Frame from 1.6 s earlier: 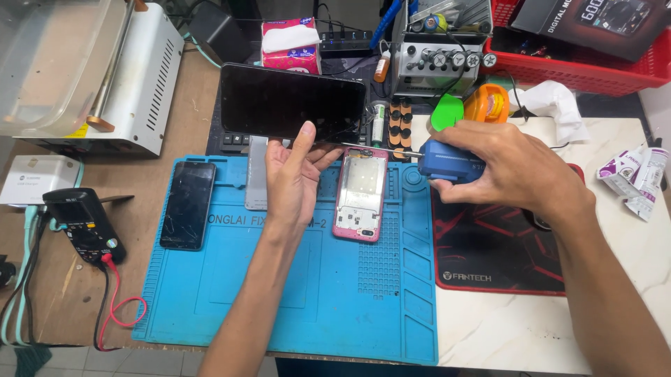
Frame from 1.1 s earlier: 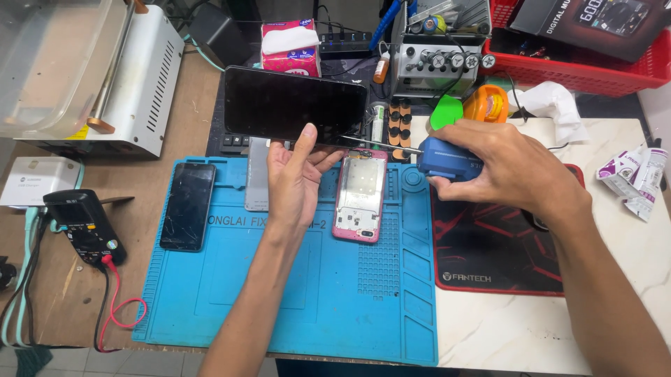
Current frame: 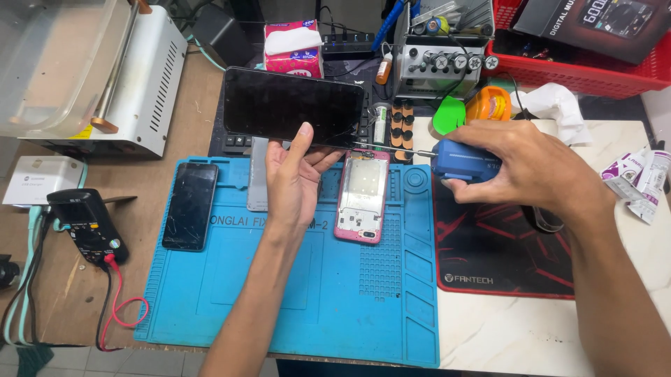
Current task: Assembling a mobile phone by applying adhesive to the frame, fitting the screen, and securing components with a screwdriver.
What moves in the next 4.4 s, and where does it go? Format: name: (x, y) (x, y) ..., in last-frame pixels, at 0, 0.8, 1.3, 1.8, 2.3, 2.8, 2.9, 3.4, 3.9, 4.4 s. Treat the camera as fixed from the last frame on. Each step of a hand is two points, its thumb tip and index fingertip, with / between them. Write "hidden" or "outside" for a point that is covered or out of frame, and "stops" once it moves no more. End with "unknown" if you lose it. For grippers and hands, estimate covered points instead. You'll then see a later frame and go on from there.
black smartphone with smudged screen: (294, 107) (292, 105) (293, 103) (305, 111) (312, 115) (318, 118) (318, 118) (308, 115) stops
left hand: (310, 130)/(287, 148) (309, 129)/(286, 147) (310, 128)/(288, 144) (314, 129)/(301, 139) (278, 125)/(280, 119) (284, 128)/(281, 125) (284, 127)/(283, 125) (276, 124)/(298, 107) (273, 129)/(282, 115) (274, 130)/(280, 118)
right hand: (453, 186)/(458, 153) (454, 188)/(458, 160) (457, 187)/(472, 161) (453, 189)/(460, 162) (446, 192)/(448, 159) (440, 195)/(445, 167) (440, 195)/(447, 169) (448, 188)/(448, 148) (446, 187)/(450, 154) (447, 190)/(462, 165)

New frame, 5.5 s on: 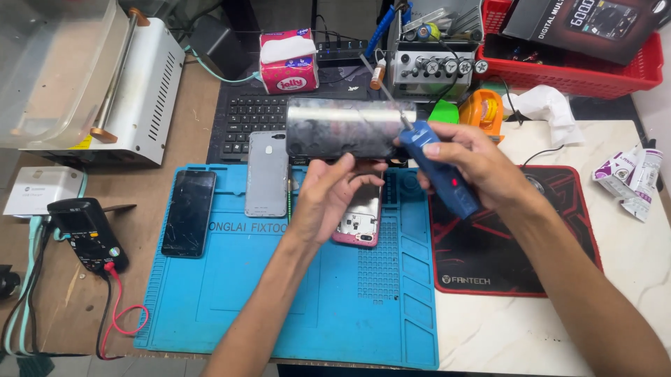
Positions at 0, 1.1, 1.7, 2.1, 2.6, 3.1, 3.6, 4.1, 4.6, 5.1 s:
black smartphone with smudged screen: (349, 129) (322, 156) (320, 158) (319, 156) (317, 155) (318, 158) (319, 159) (319, 159) (330, 156) (331, 131)
blue electric rotary tool: (440, 170) (463, 153) (464, 154) (465, 155) (462, 159) (464, 161) (465, 162) (464, 165) (465, 154) (464, 155)
left hand: (354, 159)/(361, 138) (292, 129)/(352, 142) (289, 129)/(345, 144) (289, 128)/(347, 148) (286, 128)/(345, 146) (288, 129)/(334, 133) (290, 131)/(336, 135) (290, 130)/(335, 135) (325, 162)/(301, 147) (315, 144)/(307, 134)
right hand: (428, 152)/(403, 141) (439, 177)/(436, 132) (441, 177)/(439, 131) (443, 178)/(441, 135) (439, 184)/(436, 139) (441, 185)/(435, 141) (443, 186)/(437, 142) (445, 191)/(437, 145) (442, 177)/(440, 135) (443, 179)/(438, 136)

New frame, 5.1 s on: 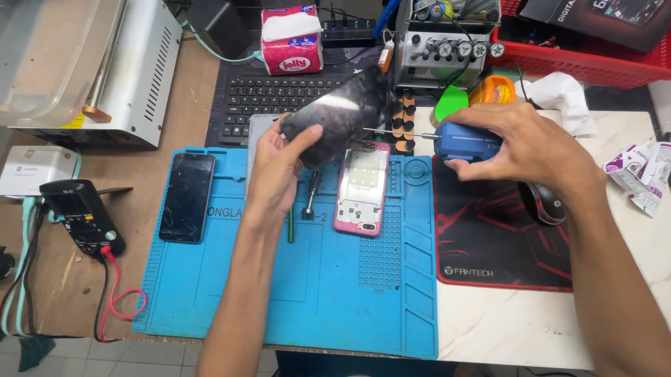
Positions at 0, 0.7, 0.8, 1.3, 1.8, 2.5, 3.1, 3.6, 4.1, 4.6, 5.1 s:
black smartphone with smudged screen: (338, 116) (343, 123) (344, 123) (341, 121) (340, 119) (362, 109) (368, 103) (377, 107) (348, 128) (373, 155) (422, 224)
blue electric rotary tool: (476, 145) (474, 154) (475, 155) (476, 152) (475, 152) (488, 136) (481, 145) (481, 148) (504, 130) (479, 176) (476, 183)
left hand: (320, 130)/(312, 119) (307, 118)/(312, 111) (309, 119)/(313, 114) (304, 117)/(310, 110) (303, 116)/(306, 108) (333, 149)/(335, 116) (333, 154)/(335, 115) (338, 156)/(342, 116) (290, 107)/(316, 107) (357, 146)/(350, 138) (430, 195)/(424, 177)
right hand: (453, 170)/(449, 125) (455, 182)/(446, 139) (455, 182)/(444, 140) (458, 180)/(446, 135) (457, 181)/(447, 132) (461, 163)/(459, 118) (455, 170)/(452, 126) (457, 172)/(455, 129) (469, 137)/(483, 107) (455, 177)/(482, 154) (459, 188)/(482, 159)

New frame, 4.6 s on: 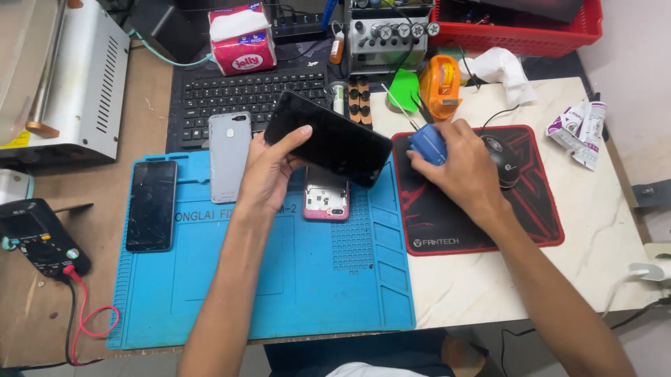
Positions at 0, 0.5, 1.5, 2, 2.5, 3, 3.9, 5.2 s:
black smartphone with smudged screen: (328, 138) (385, 201) (390, 202) (390, 202) (390, 202) (389, 202) (394, 177) (403, 154)
blue electric rotary tool: (433, 150) (430, 157) (427, 169) (434, 168) (469, 150) (432, 160) (448, 181) (448, 181)
left hand: (312, 131)/(305, 125) (388, 171)/(383, 156) (344, 159)/(341, 154) (339, 165)/(340, 164) (299, 137)/(294, 140) (385, 173)/(375, 173) (393, 196)/(361, 132) (393, 191)/(387, 153)
right hand: (412, 153)/(433, 129) (417, 163)/(434, 134) (410, 185)/(406, 149) (416, 190)/(414, 151) (443, 161)/(457, 121) (416, 166)/(438, 140) (399, 182)/(424, 132) (409, 150)/(406, 135)

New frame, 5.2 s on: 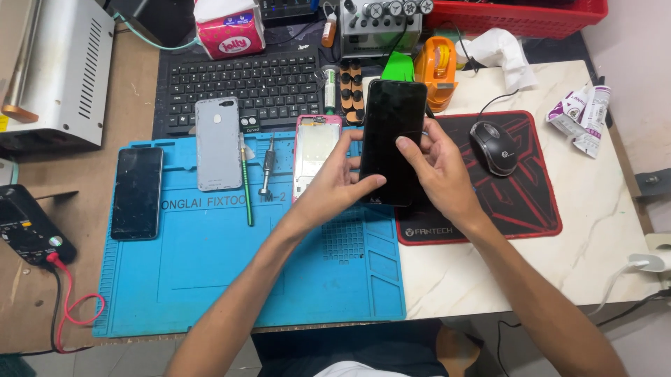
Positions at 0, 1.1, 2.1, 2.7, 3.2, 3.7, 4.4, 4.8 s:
black smartphone with smudged screen: (392, 142) (365, 138) (147, 101) (133, 97) (212, 113) (397, 107) (534, 100) (533, 111)
left hand: (382, 181)/(376, 141) (339, 136)/(350, 138) (116, 116)/(118, 100) (98, 120)/(103, 112) (155, 81)/(180, 114) (357, 72)/(367, 89) (520, 103)/(514, 95) (518, 101)/(521, 100)
right hand: (398, 138)/(395, 122) (381, 141)/(371, 135) (158, 103)/(165, 97) (159, 92)/(160, 98) (239, 102)/(222, 100) (384, 96)/(396, 67) (516, 118)/(544, 91) (508, 128)/(542, 100)

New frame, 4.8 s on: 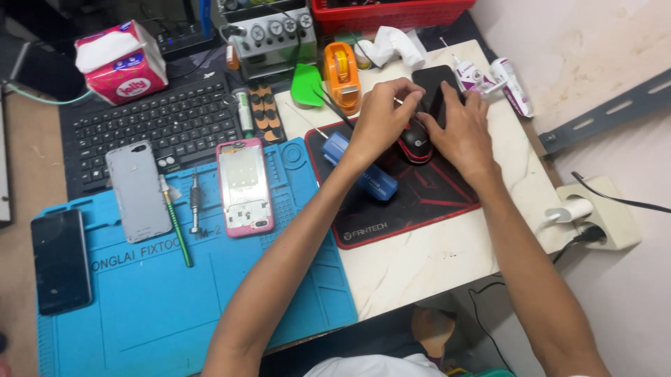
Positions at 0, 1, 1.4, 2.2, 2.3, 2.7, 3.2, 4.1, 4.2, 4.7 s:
black smartphone with smudged screen: (440, 96) (451, 114) stops
purple and white glue tube: (511, 87) (511, 87) (510, 72) (518, 75) (523, 62) (373, 54) (287, 118) (298, 144) (295, 145) (302, 138)
small black glue cap: (493, 54) (493, 54) (505, 52) (497, 49) (506, 31) (319, 57) (235, 138) (242, 157) (240, 167) hidden
left hand: (419, 92)/(424, 90) (300, 119)/(309, 106) (430, 83)/(437, 85) (503, 56)/(510, 39) (484, 44)/(496, 18) (315, 57)/(327, 53) (233, 150)/(234, 137) (223, 156)/(243, 183) (204, 154)/(234, 196) (191, 149)/(214, 182)
right hand: (421, 116)/(446, 84) (308, 126)/(301, 122) (512, 69)/(510, 59) (532, 77)/(536, 86) (537, 66)/(539, 72) (392, 51)/(383, 53) (308, 94)/(285, 102) (277, 140)/(265, 133) (276, 140)/(261, 136) (280, 134)/(268, 125)

